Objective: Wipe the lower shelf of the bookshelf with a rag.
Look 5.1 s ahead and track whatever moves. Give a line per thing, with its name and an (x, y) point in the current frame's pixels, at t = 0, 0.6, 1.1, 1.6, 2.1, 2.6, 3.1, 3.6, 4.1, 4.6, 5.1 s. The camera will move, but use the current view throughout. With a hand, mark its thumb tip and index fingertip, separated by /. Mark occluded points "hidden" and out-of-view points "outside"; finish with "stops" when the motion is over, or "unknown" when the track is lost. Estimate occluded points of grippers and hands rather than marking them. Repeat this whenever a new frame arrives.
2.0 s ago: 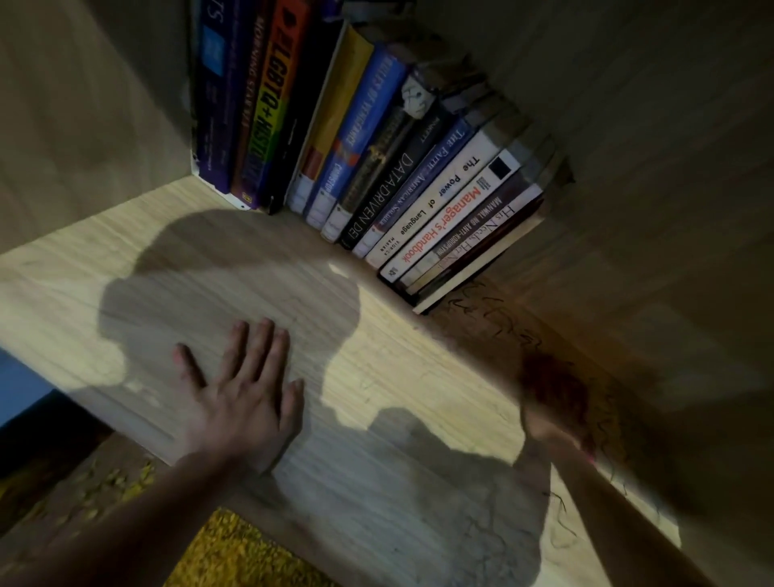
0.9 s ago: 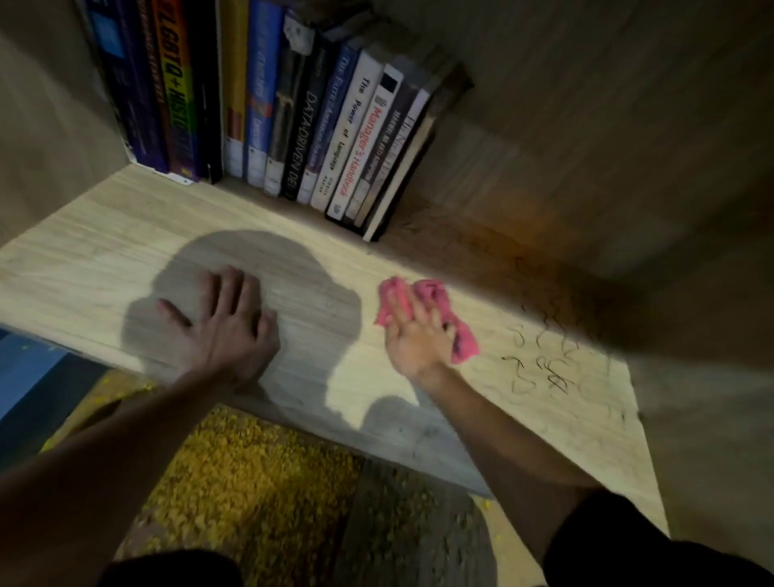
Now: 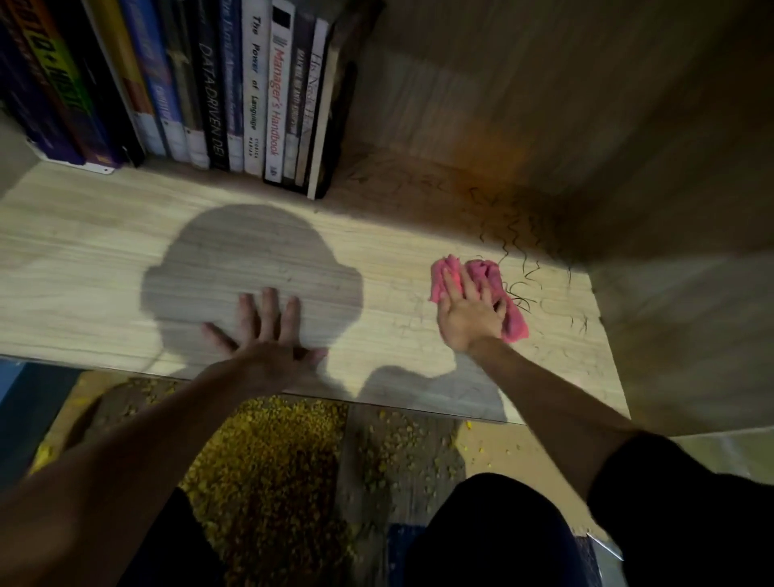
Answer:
pink rag: (478, 294) (509, 347) (495, 371) (513, 369) (493, 305) (516, 319) (525, 324) (532, 329) (568, 335) (567, 330) (579, 326)
left hand: (324, 343)/(293, 296) (392, 338)/(361, 285) (411, 337)/(388, 295) (411, 337)/(389, 294) (412, 336)/(389, 292) (411, 335)/(388, 293) (411, 335)/(389, 293) (412, 335)/(392, 291) stops
right hand: (442, 290)/(446, 262) (473, 341)/(478, 308) (459, 373)/(460, 336) (476, 377)/(474, 340) (459, 308)/(467, 272) (483, 318)/(487, 285) (492, 319)/(497, 287) (497, 317)/(509, 289) (530, 312)/(542, 297) (536, 308)/(543, 287) (548, 308)/(550, 284)

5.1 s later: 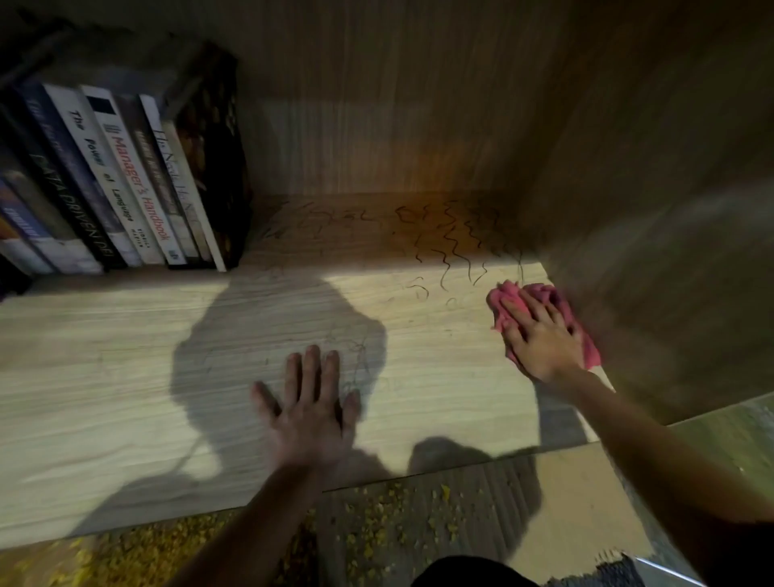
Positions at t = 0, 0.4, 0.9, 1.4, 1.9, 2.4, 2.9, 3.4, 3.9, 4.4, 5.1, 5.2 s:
pink rag: (542, 323) (510, 345) (437, 309) (533, 359) (341, 398) (383, 357) (409, 350) (424, 349) (239, 424) (130, 354) (80, 375) (109, 394)
left hand: (350, 394)/(324, 343) (365, 382)/(337, 366) (392, 340)/(360, 301) (394, 364)/(362, 317) (262, 465)/(215, 400) (200, 521)/(202, 406) (202, 514)/(205, 405) (188, 520)/(204, 405) (194, 444)/(148, 377) (181, 347)/(145, 314) (136, 370)/(113, 333) (174, 401)/(156, 355)
right hand: (503, 313)/(500, 285) (479, 358)/(461, 324) (405, 317)/(391, 292) (510, 376)/(489, 333) (298, 422)/(296, 383) (344, 364)/(350, 322) (373, 355)/(381, 312) (384, 347)/(400, 310) (352, 379)/(366, 340) (350, 377)/(364, 337) (343, 379)/(363, 337) (343, 379)/(364, 337)

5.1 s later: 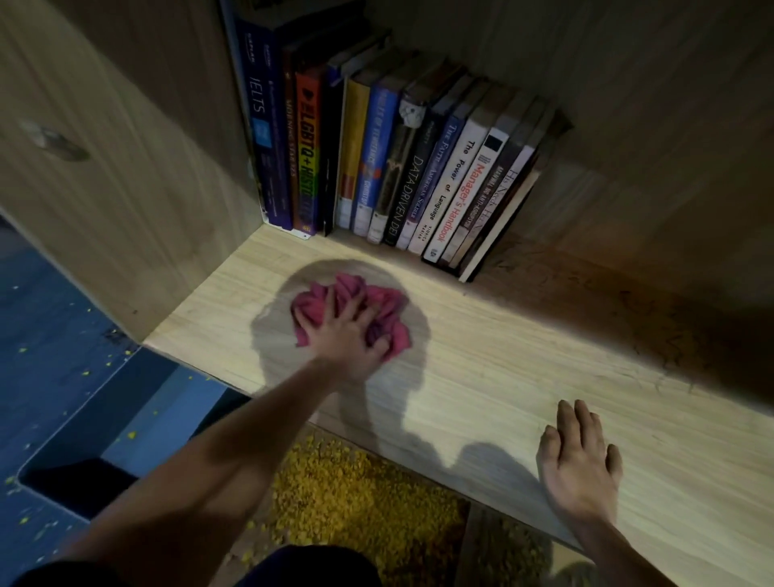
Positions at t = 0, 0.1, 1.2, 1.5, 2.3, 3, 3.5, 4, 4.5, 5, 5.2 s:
pink rag: (351, 315) (365, 339) (214, 313) (232, 343) (308, 363) (282, 337) (244, 288) (261, 362) (420, 411) (482, 411) (537, 460)
left hand: (390, 332)/(376, 294) (409, 370)/(403, 326) (248, 320)/(235, 284) (283, 343)/(256, 309) (332, 398)/(344, 343) (313, 369)/(317, 316) (285, 295)/(265, 257) (313, 357)/(277, 325) (365, 383)/(337, 343) (353, 392)/(335, 349) (356, 395)/(338, 350)
right hand: (552, 430)/(564, 398) (552, 430)/(566, 399) (399, 402)/(419, 379) (399, 410)/(423, 367) (396, 398)/(419, 387) (397, 395)/(420, 384) (396, 404)/(419, 373) (429, 399)/(427, 379) (370, 459)/(378, 417) (448, 411)/(457, 378) (523, 488)/(501, 437)

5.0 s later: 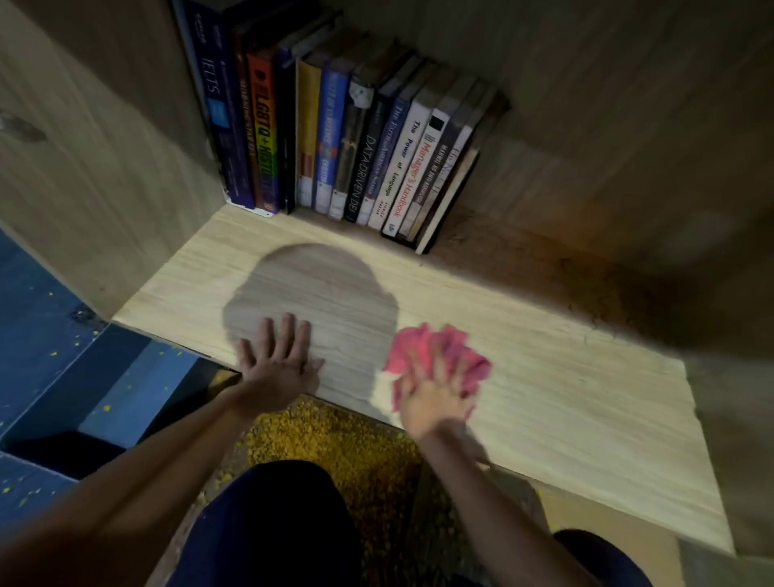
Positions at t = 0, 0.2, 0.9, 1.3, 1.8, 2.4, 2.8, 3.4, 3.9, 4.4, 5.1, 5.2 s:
pink rag: (437, 367) (481, 403) (499, 321) (346, 316) (378, 262) (445, 316) (393, 384) (542, 357) (640, 374) (640, 354) (646, 359) (649, 385)
left hand: (321, 356)/(303, 319) (324, 359)/(306, 320) (329, 368)/(307, 322) (330, 365)/(311, 323) (266, 354)/(226, 295) (275, 356)/(224, 293) (274, 358)/(232, 299) (448, 372)/(433, 319) (537, 429)/(468, 359) (527, 426)/(467, 364) (539, 440)/(471, 362) (540, 442)/(471, 364)
right hand: (406, 368)/(415, 340) (469, 426)/(452, 387) (478, 322)/(484, 299) (323, 335)/(319, 313) (353, 263)/(365, 243) (413, 311)/(433, 295) (365, 398)/(370, 366) (520, 360)/(519, 334) (622, 375)/(622, 346) (626, 364)/(631, 341) (626, 361)/(631, 339) (630, 389)/(634, 358)

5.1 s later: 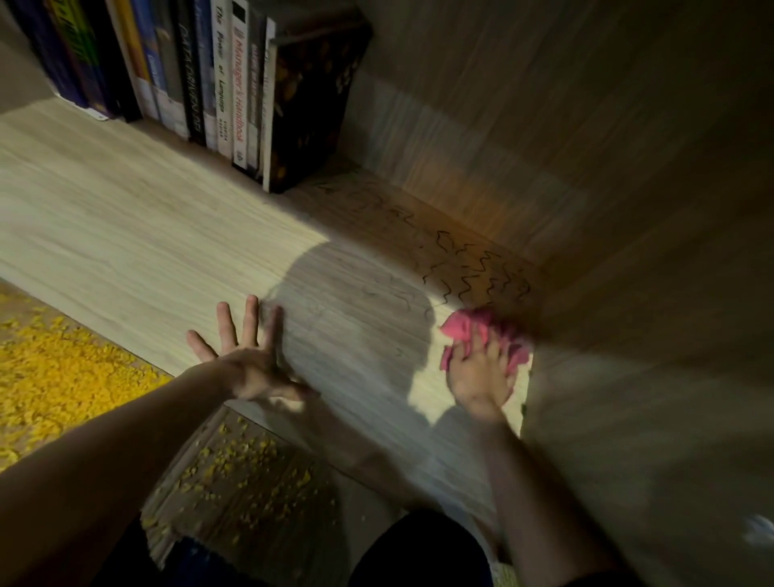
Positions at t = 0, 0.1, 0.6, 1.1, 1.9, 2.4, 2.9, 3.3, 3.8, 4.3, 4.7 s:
pink rag: (485, 341) (471, 364) (477, 390) (401, 388) (448, 390) (477, 420) (487, 374) (338, 293) (363, 191) (333, 209) (333, 325)
left hand: (314, 398)/(274, 307) (314, 400)/(274, 308) (321, 397)/(276, 311) (318, 389)/(277, 307) (315, 381)/(278, 306) (320, 383)/(281, 305) (251, 323)/(251, 269) (251, 316)/(252, 271) (260, 324)/(251, 292) (256, 321)/(248, 290) (214, 284)/(219, 263)
right hand: (462, 339)/(479, 319) (448, 365)/(465, 335) (446, 387)/(465, 362) (379, 396)/(379, 372) (424, 386)/(437, 350) (449, 411)/(473, 384) (461, 364)/(480, 341) (326, 302)/(322, 270) (331, 187)/(357, 165) (312, 217)/(316, 206) (321, 341)/(307, 316)

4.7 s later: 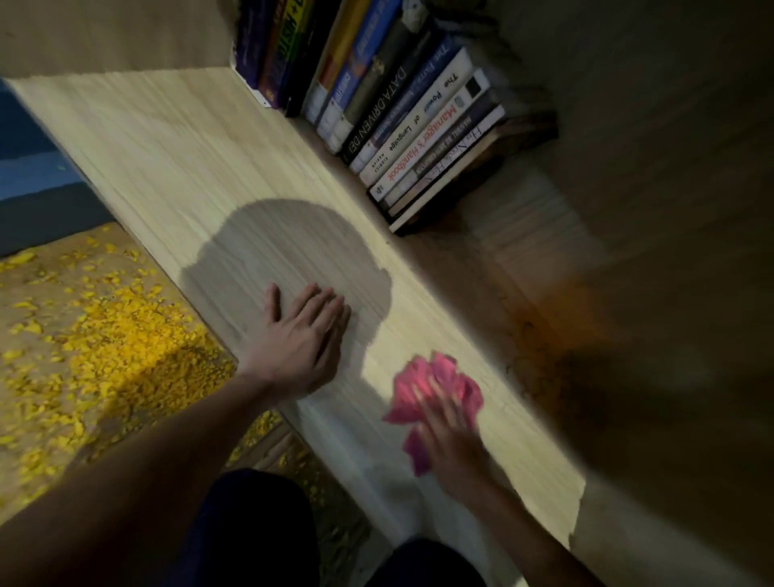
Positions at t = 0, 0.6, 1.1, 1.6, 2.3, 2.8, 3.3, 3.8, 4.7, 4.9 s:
pink rag: (434, 403) (438, 401) (457, 421) (496, 515) (540, 515) (541, 532) (520, 581) (493, 420) (566, 434) (517, 392)
left hand: (344, 326)/(339, 295) (330, 377)/(326, 313) (332, 380)/(326, 316) (335, 378)/(330, 316) (416, 488)/(397, 382) (416, 494)/(403, 381) (418, 500)/(405, 385) (423, 496)/(404, 384) (420, 495)/(400, 382) (418, 493)/(398, 382)
right hand: (420, 417)/(407, 381) (412, 414)/(422, 367) (436, 429)/(438, 385) (469, 525)/(480, 475) (510, 503)/(540, 466) (520, 521)/(547, 489) (497, 573)/(498, 553) (464, 420)/(486, 386) (535, 413)/(559, 407) (486, 385)/(497, 353)

